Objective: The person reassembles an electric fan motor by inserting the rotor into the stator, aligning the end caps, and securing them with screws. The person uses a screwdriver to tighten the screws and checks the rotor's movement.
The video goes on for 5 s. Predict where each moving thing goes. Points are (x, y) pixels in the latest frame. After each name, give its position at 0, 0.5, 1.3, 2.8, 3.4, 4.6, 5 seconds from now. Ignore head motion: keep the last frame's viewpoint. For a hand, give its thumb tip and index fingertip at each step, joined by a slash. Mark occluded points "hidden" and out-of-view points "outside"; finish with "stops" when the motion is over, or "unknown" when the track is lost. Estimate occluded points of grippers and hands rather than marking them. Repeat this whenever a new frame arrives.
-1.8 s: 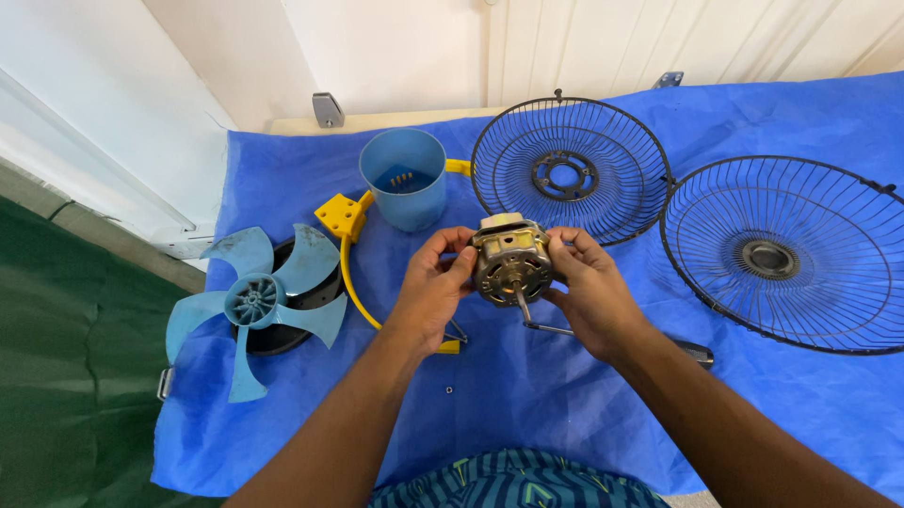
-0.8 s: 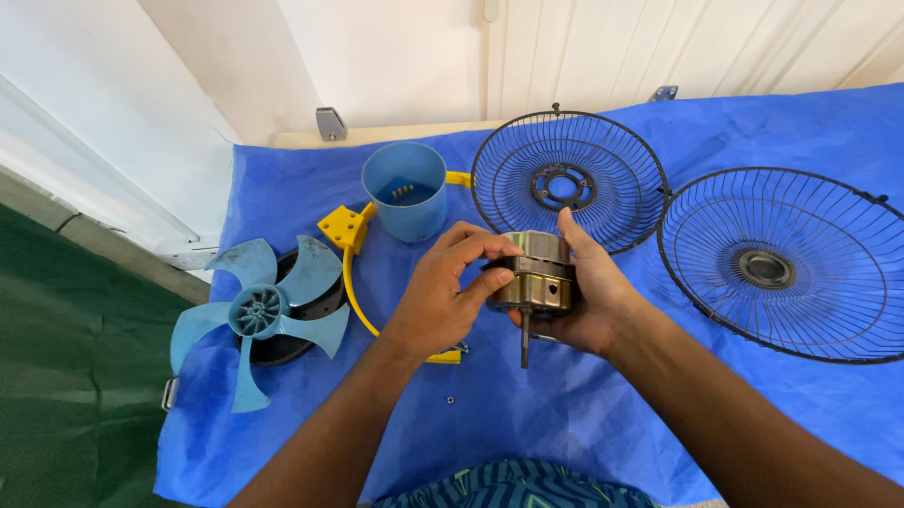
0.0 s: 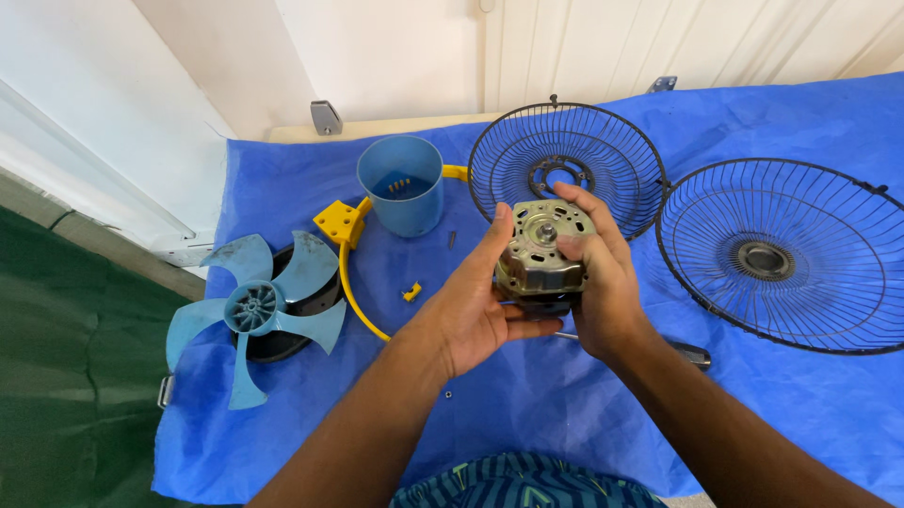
metal fan motor: (544, 254) (529, 258) (534, 264) (542, 265) (540, 266) (509, 282) (511, 284)
left hand: (492, 216)/(547, 247) (510, 230)/(538, 246) (545, 322)/(525, 222) (487, 246)/(505, 248) (509, 246)/(526, 267) (486, 262)/(500, 274) (490, 264)/(495, 274)
right hand: (572, 245)/(558, 190) (565, 211)/(537, 202) (576, 218)/(516, 241) (572, 234)/(533, 229) (575, 246)/(550, 226) (527, 267)/(511, 254) (530, 272)/(515, 258)

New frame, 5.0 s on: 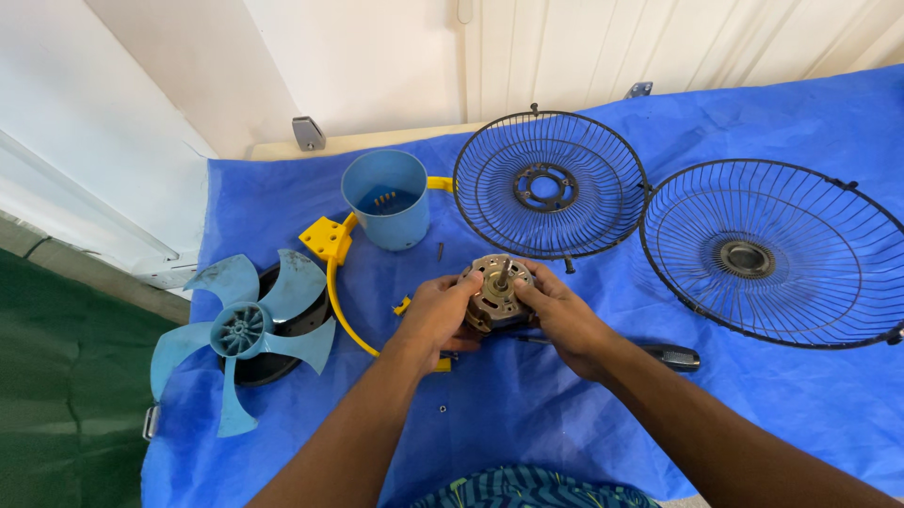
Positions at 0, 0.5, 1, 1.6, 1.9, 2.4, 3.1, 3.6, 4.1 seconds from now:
left hand: (476, 274)/(482, 283) (471, 275)/(481, 283) (470, 274)/(477, 286) (472, 276)/(481, 289) (470, 261)/(473, 272) (471, 252)/(476, 264) (475, 243)/(485, 263) (473, 235)/(483, 274) (487, 251)/(501, 281)
right hand: (516, 280)/(501, 267) (514, 281)/(503, 266) (512, 277)/(503, 270) (513, 280)/(513, 258) (516, 266)/(510, 249) (514, 268)/(509, 251) (514, 237)/(489, 255) (509, 266)/(496, 264) (501, 268)/(489, 265)

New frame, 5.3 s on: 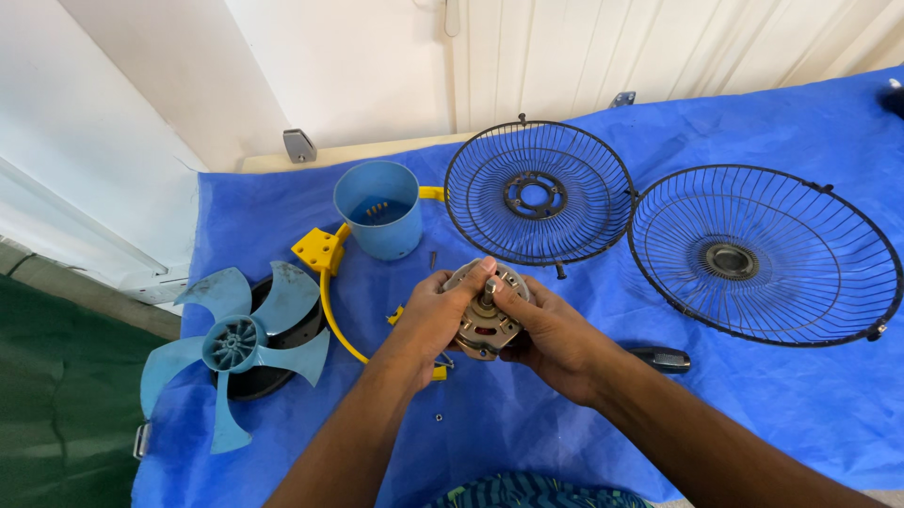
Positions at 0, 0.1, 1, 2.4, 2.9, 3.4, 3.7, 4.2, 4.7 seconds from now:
metal fan motor: (487, 309) (487, 309) (490, 295) (485, 284) (480, 295) stops
left hand: (485, 261)/(484, 286) (486, 259)/(485, 285) (477, 244)/(494, 277) (463, 274)/(471, 273) (463, 281)/(469, 281) (455, 281)/(460, 287) (454, 286)/(458, 289) (455, 283)/(459, 286) (432, 278)/(417, 279)
right hand: (497, 283)/(479, 283) (497, 284)/(478, 283) (513, 261)/(486, 265) (504, 284)/(496, 259) (497, 295)/(492, 272) (486, 299)/(491, 274) (484, 301)/(486, 270) (485, 303)/(491, 274) (542, 309)/(544, 292)

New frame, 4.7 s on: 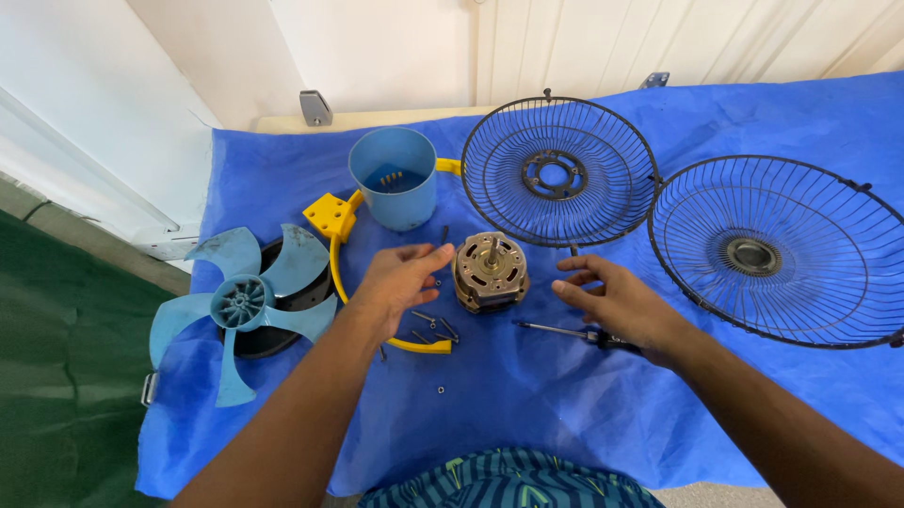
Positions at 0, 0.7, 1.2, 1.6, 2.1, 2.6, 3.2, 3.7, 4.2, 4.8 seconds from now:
long silver screw: (424, 316) (424, 316) (424, 316) (426, 316) (438, 308) (476, 302) hidden hidden hidden hidden
left hand: (447, 250)/(430, 251) (402, 295)/(407, 285) (383, 295)/(396, 281) (416, 325)/(422, 308) (431, 307)/(439, 301) (440, 281)/(442, 283) (464, 297)/(463, 303) stops
right hand: (557, 287)/(558, 271) (538, 334)/(540, 316) (478, 351)/(475, 334) (462, 337)/(457, 328) (460, 337)/(463, 324) (486, 305)/(487, 291) (476, 296)/(466, 286) (466, 300)/(462, 294) (467, 306)/(455, 292) (472, 312)/(470, 297)

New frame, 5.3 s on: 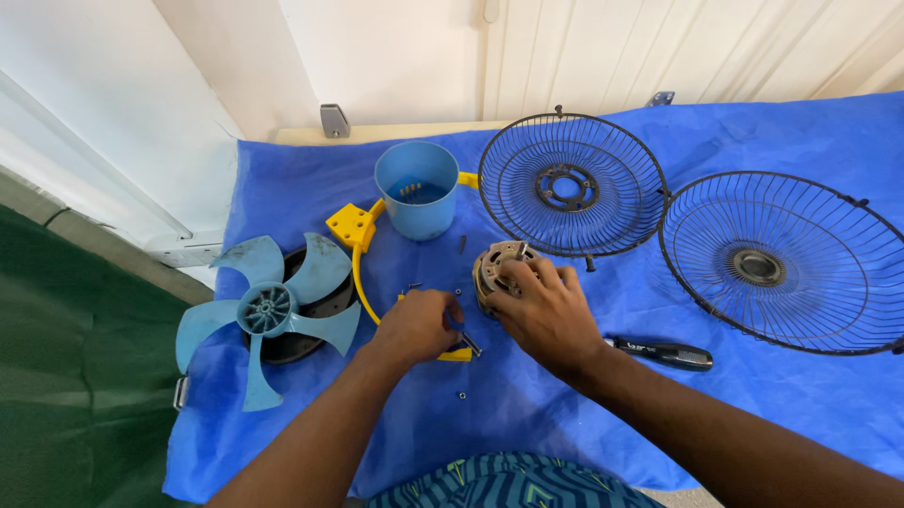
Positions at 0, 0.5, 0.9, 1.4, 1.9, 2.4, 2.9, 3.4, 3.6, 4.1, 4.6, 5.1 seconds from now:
metal fan motor: (506, 278) (509, 278) (515, 274) (528, 266) (520, 265) (503, 296) stops
left hand: (452, 340)/(455, 324) (445, 343)/(447, 326) (463, 329)/(460, 324) (492, 276)/(499, 278) (484, 268)/(487, 270) (466, 294)/(470, 293) (475, 285)/(475, 286) (476, 275)/(470, 274) (478, 272)/(472, 276) (479, 266)/(468, 273) (477, 270)/(473, 280) (476, 274)/(474, 279)
right hand: (500, 316)/(489, 300) (496, 317)/(488, 301) (497, 307)/(496, 294) (512, 291)/(513, 276) (522, 279)/(528, 259) (504, 303)/(508, 287) (501, 295)/(508, 279) (505, 290)/(512, 274) stops

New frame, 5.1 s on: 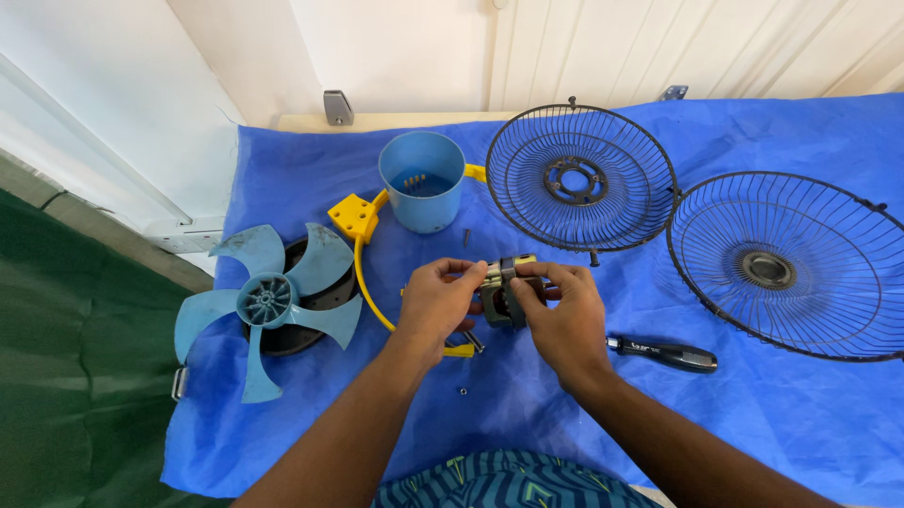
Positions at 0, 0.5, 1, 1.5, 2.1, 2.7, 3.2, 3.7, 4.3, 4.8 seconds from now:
left hand: (483, 269)/(479, 274) (479, 264)/(473, 270) (483, 267)/(475, 267) (490, 265)/(476, 263) (491, 275)/(473, 262) (490, 266)/(469, 262) (503, 260)/(501, 304) (494, 279)/(509, 291) (509, 287)/(507, 283) (507, 291)/(483, 324)
right hand: (515, 283)/(520, 269) (515, 283)/(520, 269) (522, 275)/(521, 263) (520, 264)/(521, 257) (521, 267)/(520, 259) (526, 271)/(515, 266) (527, 312)/(513, 300) (537, 339)/(523, 327) (538, 278)/(523, 270) (526, 278)/(519, 284)

